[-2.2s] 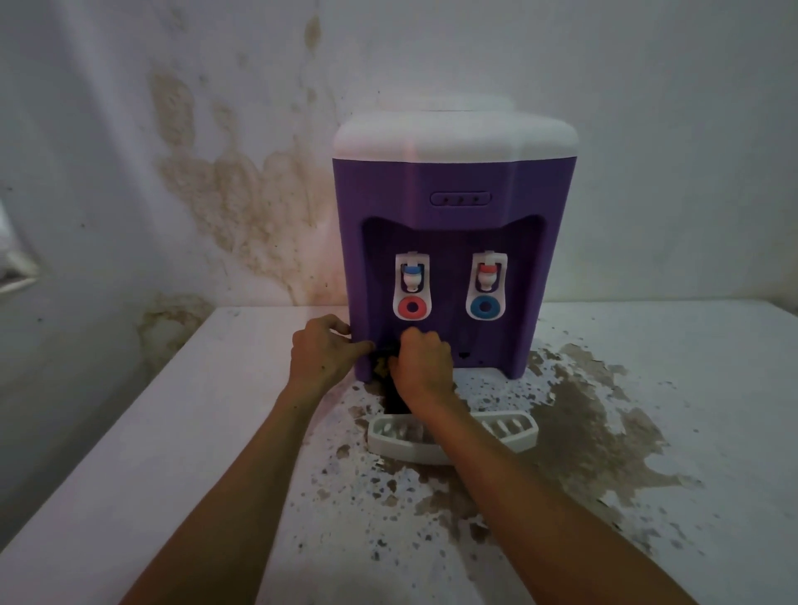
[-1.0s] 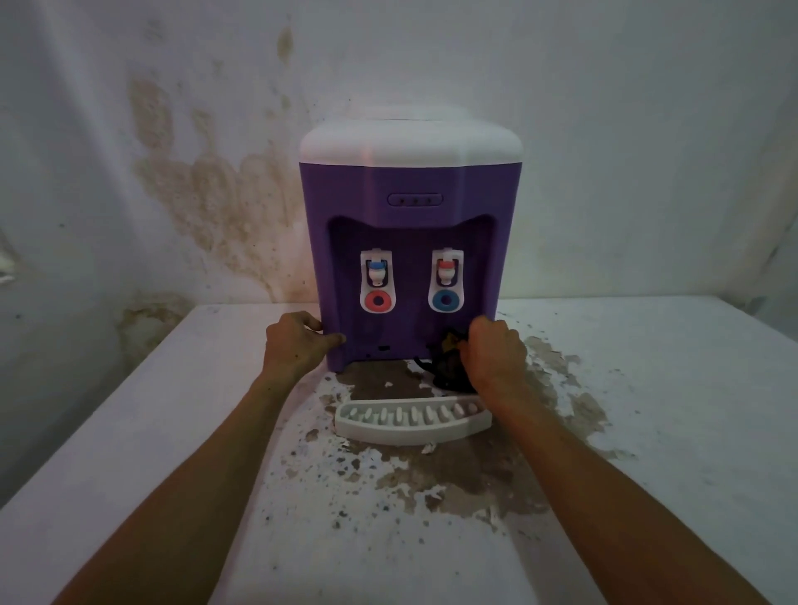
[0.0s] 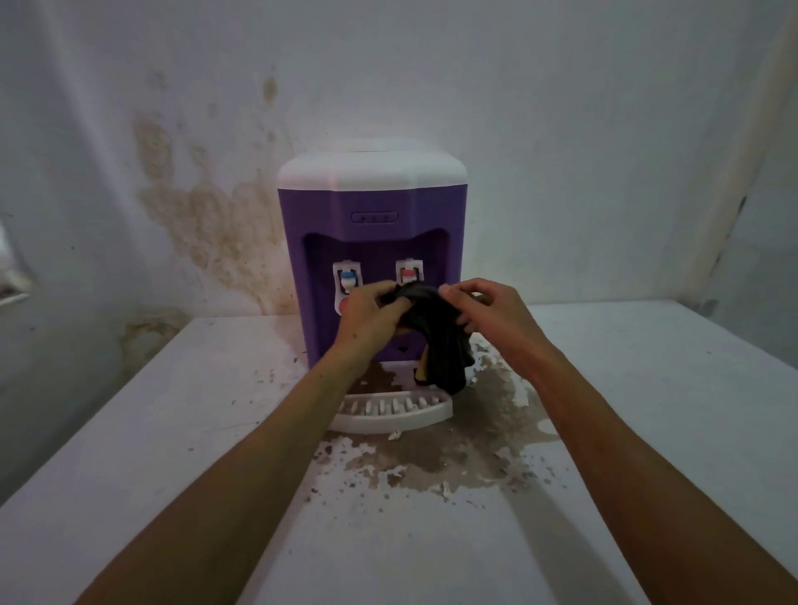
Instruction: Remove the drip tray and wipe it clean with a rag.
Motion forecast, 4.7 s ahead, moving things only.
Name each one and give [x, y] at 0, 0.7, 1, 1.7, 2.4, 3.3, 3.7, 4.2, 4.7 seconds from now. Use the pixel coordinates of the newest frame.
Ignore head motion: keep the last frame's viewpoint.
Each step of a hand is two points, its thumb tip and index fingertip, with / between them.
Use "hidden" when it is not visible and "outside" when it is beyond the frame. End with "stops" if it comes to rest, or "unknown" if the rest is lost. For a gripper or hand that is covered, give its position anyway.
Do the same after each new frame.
black and yellow rag: [440, 334] [447, 318] [470, 320] [496, 398] [439, 365] [478, 426] [488, 429] stops
white slotted drip tray: [388, 410] [388, 410] [388, 410] [398, 412] [382, 386] [378, 390] [382, 388] [379, 387] [379, 376]
left hand: [408, 301]/[417, 299] [399, 240]/[413, 236] [404, 238]/[414, 237] [426, 396]/[415, 370] [374, 406]/[366, 371] [377, 392]/[366, 373] [378, 392]/[367, 376] [372, 384]/[367, 376] [363, 376]/[361, 369]
right hand: [442, 289]/[444, 294] [434, 254]/[432, 260] [449, 275]/[449, 280] [488, 301]/[470, 335] [422, 367]/[434, 351] [393, 386]/[398, 368] [414, 378]/[418, 362] stops

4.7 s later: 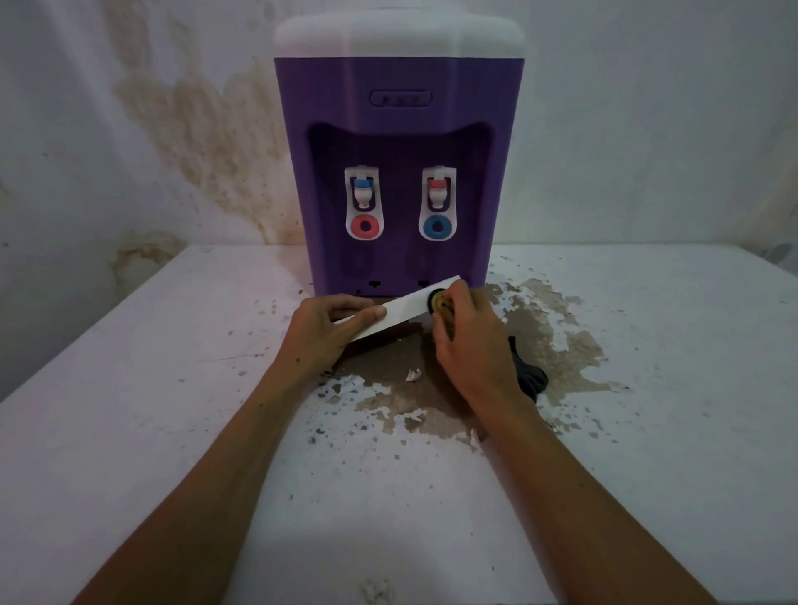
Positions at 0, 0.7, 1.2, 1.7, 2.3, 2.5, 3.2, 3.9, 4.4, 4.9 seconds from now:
black and yellow rag: [525, 374] [502, 362] [450, 295] [454, 292] [429, 300] [465, 289] [410, 313] [426, 306] [398, 308] [404, 310]
white slotted drip tray: [397, 311] [388, 301] [393, 297] [391, 295] [388, 303] [394, 305] [386, 307] [397, 302] [409, 293] [405, 300]
left hand: [379, 308]/[376, 301] [373, 304]/[366, 292] [369, 301]/[363, 285] [362, 292]/[361, 290] [357, 299]/[360, 296] [358, 303]/[361, 301] [370, 297]/[370, 297] [375, 291]/[376, 293] [362, 297]/[378, 300] [359, 306]/[376, 302]
right hand: [438, 310]/[447, 292] [401, 308]/[406, 290] [439, 293]/[451, 279] [442, 289]/[454, 274] [421, 299]/[430, 273] [456, 285]/[466, 266] [397, 312]/[405, 284] [414, 303]/[427, 279] [390, 310]/[397, 282] [394, 305]/[402, 279]

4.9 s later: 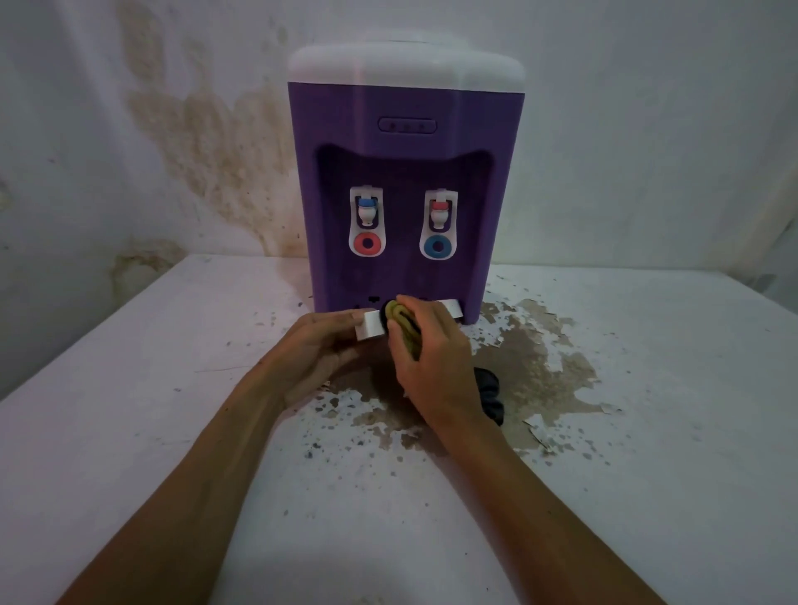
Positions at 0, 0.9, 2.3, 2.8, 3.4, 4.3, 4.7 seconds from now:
black and yellow rag: [404, 327] [394, 328] [422, 357] [396, 327] [410, 341] [430, 345] [416, 341]
white slotted drip tray: [405, 317] [402, 321] [401, 327] [389, 323] [388, 320] [367, 292] [335, 287]
left hand: [360, 322]/[375, 318] [357, 323]/[373, 317] [360, 325]/[372, 315] [356, 320]/[370, 311] [359, 316]/[361, 308] [296, 275]/[306, 282] [352, 296]/[352, 291]
right hand: [394, 322]/[402, 296] [382, 325]/[393, 305] [425, 313]/[432, 309] [385, 323]/[394, 308] [402, 320]/[411, 302] [428, 307]/[446, 291] [408, 314]/[424, 298]

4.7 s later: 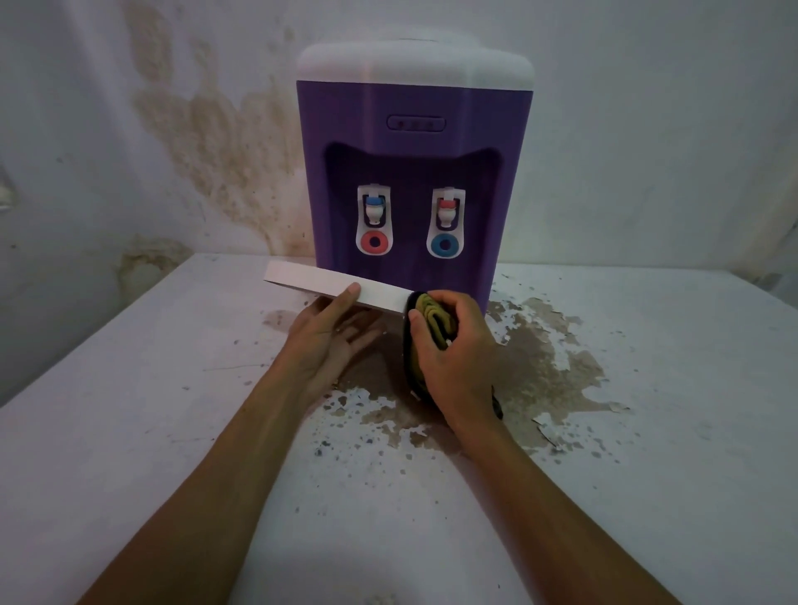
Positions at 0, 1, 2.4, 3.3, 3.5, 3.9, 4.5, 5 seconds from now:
black and yellow rag: [424, 339] [434, 319] [416, 363] [394, 364] [406, 366] stops
white slotted drip tray: [343, 286] [374, 302] [380, 324] [374, 330] [383, 331] [388, 319] stops
left hand: [360, 294]/[359, 290] [358, 295]/[371, 289] [366, 317]/[388, 318] [361, 324]/[380, 324] [378, 312]/[394, 320] [385, 335]/[392, 333] [380, 329]/[389, 323] [367, 316]/[379, 317]
right hand: [416, 312]/[432, 296] [421, 305]/[429, 287] [407, 322]/[420, 301] [383, 334]/[390, 315] [403, 325]/[409, 312] [396, 327]/[402, 311] [401, 323]/[410, 309] [402, 329]/[410, 316]

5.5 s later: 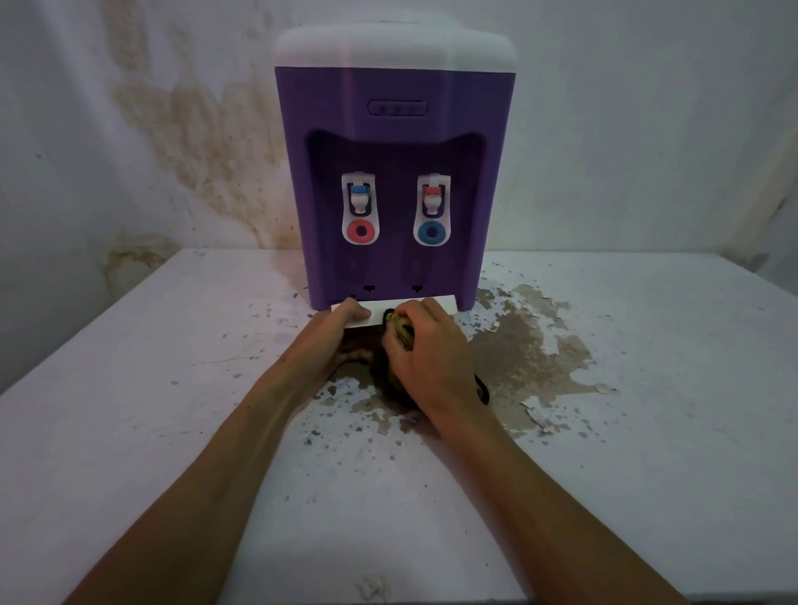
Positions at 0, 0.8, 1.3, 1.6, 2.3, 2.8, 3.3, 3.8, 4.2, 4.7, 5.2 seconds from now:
black and yellow rag: [391, 355] [400, 358] [404, 358] [396, 351] [412, 357] [411, 360] [413, 361] [423, 362] [417, 364] [422, 364] [441, 356]
left hand: [369, 312]/[380, 316] [381, 310]/[380, 307] [383, 307]/[384, 307] [384, 310]/[376, 301] [378, 314]/[373, 314] [355, 305]/[357, 314] [357, 308]/[356, 313] [358, 314]/[344, 307] [374, 313]/[346, 309] stops
right hand: [388, 323]/[396, 312] [402, 310]/[408, 309] [409, 311]/[416, 311] [401, 302]/[408, 295] [416, 306]/[424, 300] [408, 313]/[414, 301] [420, 312]/[426, 307] [428, 317]/[436, 314] [423, 322]/[426, 320] [430, 317]/[431, 314] [469, 304]/[468, 303]

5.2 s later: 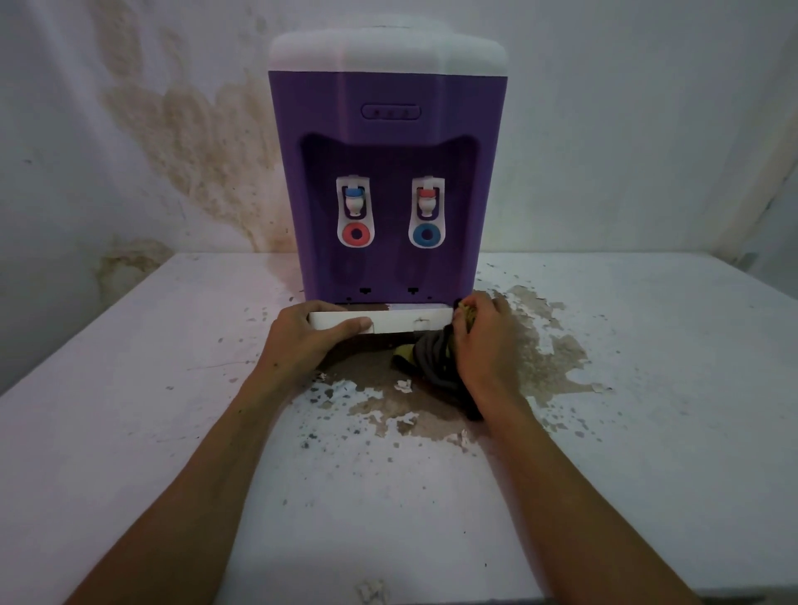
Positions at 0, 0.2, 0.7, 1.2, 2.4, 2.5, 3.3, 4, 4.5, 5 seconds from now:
black and yellow rag: [438, 358] [419, 361] [438, 354] [413, 349] [417, 351] [409, 349] [417, 346] [404, 338] [391, 373] [396, 369]
white slotted drip tray: [383, 321] [373, 316] [365, 295] [332, 292] [335, 294] [336, 294] [340, 302] [354, 311] stops
left hand: [365, 317]/[347, 311] [359, 308]/[335, 304] [336, 288]/[325, 299] [361, 298]/[341, 285] [354, 290]/[344, 289] [349, 287]/[343, 289] [327, 296]/[351, 287] [344, 301]/[357, 298] [346, 305]/[356, 303] [347, 308]/[359, 307]
right hand: [465, 305]/[464, 304] [422, 314]/[426, 303] [456, 292]/[457, 286] [412, 303]/[421, 289] [426, 291]/[427, 283] [415, 293]/[418, 282] [425, 288]/[424, 283] [387, 305]/[392, 294] [383, 357]/[389, 350] [390, 341]/[391, 324]

